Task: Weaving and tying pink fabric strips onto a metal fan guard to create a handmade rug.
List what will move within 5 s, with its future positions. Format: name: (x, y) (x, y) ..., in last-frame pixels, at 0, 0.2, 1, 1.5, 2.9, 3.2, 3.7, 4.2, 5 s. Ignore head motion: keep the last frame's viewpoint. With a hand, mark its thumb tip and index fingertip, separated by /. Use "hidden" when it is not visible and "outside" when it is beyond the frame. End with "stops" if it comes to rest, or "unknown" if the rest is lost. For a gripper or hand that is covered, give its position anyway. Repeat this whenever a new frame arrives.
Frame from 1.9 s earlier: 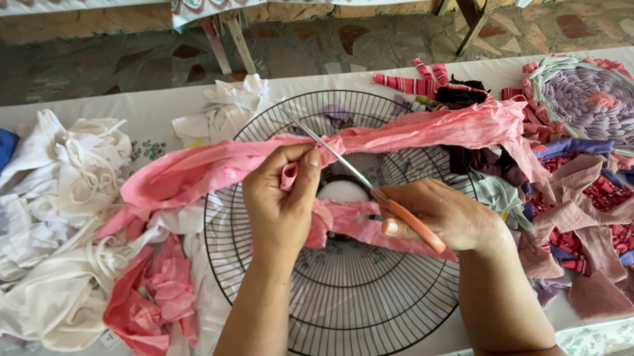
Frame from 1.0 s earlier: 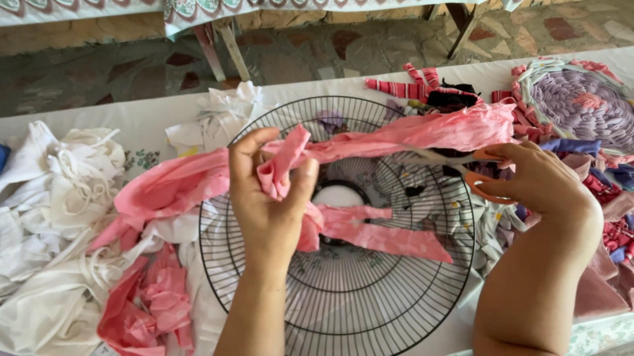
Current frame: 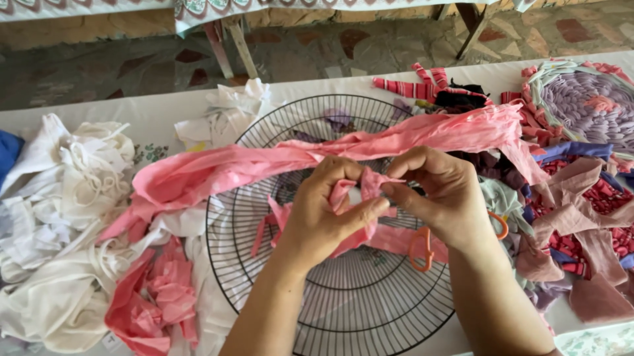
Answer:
pink polka-dot fabric strip: (359, 201) (360, 205) (359, 210) (361, 213) (370, 207) (370, 207) (372, 207) (371, 214) (366, 204)
left hand: (382, 207)/(369, 187) (372, 192)/(369, 187) (344, 186)/(361, 170) (365, 181)/(370, 177) (362, 182)/(363, 177) (359, 184)/(364, 177) (370, 189)/(374, 176) (373, 190)/(374, 183) (364, 174)/(365, 175)
right hand: (388, 194)/(394, 183) (391, 188)/(388, 178) (389, 185)/(388, 177) (372, 205)/(373, 201) (373, 186)/(381, 176) (376, 185)/(382, 177) (375, 188)/(382, 180) (380, 183)/(377, 177) (391, 174)/(384, 156)

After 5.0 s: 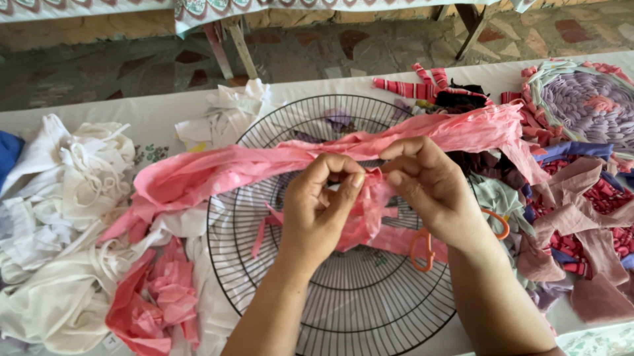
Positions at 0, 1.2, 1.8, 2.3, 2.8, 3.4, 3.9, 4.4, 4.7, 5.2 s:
pink polka-dot fabric strip: (367, 206) (370, 205) (373, 191) (369, 196) (371, 195) (364, 194) (320, 191) (297, 162) (323, 151) (375, 214)
left hand: (364, 176)/(365, 176) (371, 186)/(370, 179) (388, 202)/(383, 181) (367, 185)/(369, 180) (372, 185)/(366, 180) (355, 176)/(348, 173) (269, 157)/(300, 166) (148, 158)/(166, 156) (142, 161)/(156, 159) (362, 201)/(361, 190)
right hand: (391, 176)/(384, 157) (374, 185)/(382, 185) (388, 164)/(393, 175) (372, 177)/(378, 183) (384, 173)/(388, 177) (391, 172)/(386, 172) (337, 238)/(342, 233) (448, 169)/(451, 181) (534, 122)/(552, 124) (413, 193)/(429, 175)

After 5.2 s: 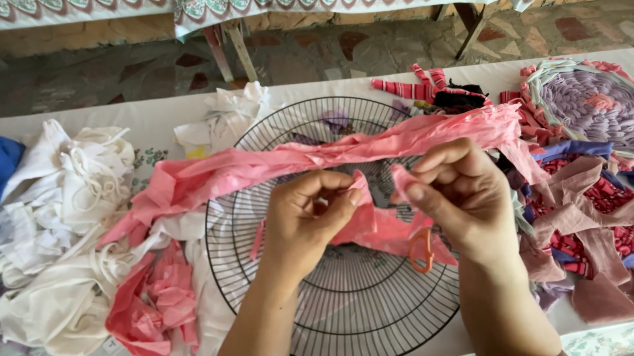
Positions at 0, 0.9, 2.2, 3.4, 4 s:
left hand: (359, 200)/(358, 189) (368, 205)/(369, 186) (370, 210)/(373, 198) (367, 203)/(360, 199) (372, 210)/(365, 199)
right hand: (410, 192)/(426, 174) (390, 201)/(390, 188) (386, 202)/(392, 196) (378, 207)/(371, 199) (384, 198)/(381, 196)

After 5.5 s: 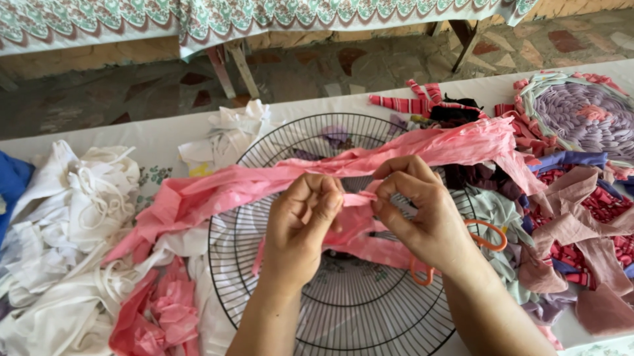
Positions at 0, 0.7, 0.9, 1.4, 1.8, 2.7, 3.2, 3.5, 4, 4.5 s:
pink polka-dot fabric strip: (355, 213) (363, 231) (367, 237) (370, 213) (377, 226) (363, 214) (376, 218) (369, 228) (394, 228) (390, 205)
left hand: (340, 199)/(340, 201) (368, 214)/(363, 209) (364, 214)/(359, 212) (383, 228)/(374, 216) (372, 229)/(362, 230) (352, 221)/(345, 211) (361, 224)/(353, 212) (383, 257)/(391, 186) (387, 247)/(372, 257) (361, 220)/(360, 224)
right hand: (376, 210)/(380, 211) (386, 215)/(381, 207) (394, 220)/(395, 214) (408, 211)/(413, 205) (471, 186)/(473, 179) (373, 226)/(365, 194) (470, 178)/(461, 197) (426, 210)/(415, 216) (508, 164)/(495, 186) (513, 147)/(514, 171)

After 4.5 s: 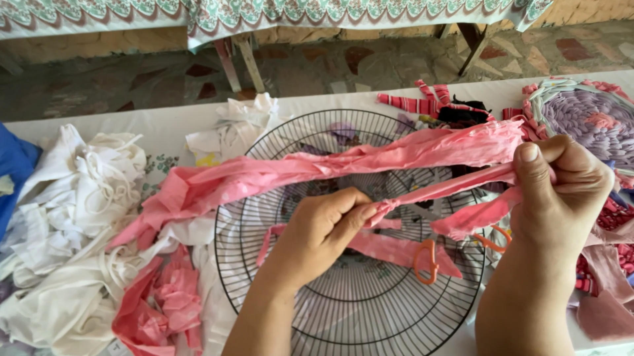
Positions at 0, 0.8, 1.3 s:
left hand: (372, 214)/(371, 219) (365, 224)/(373, 237) (367, 220)/(372, 221)
right hand: (526, 149)/(526, 173) (472, 176)/(486, 194) (496, 164)/(501, 181)

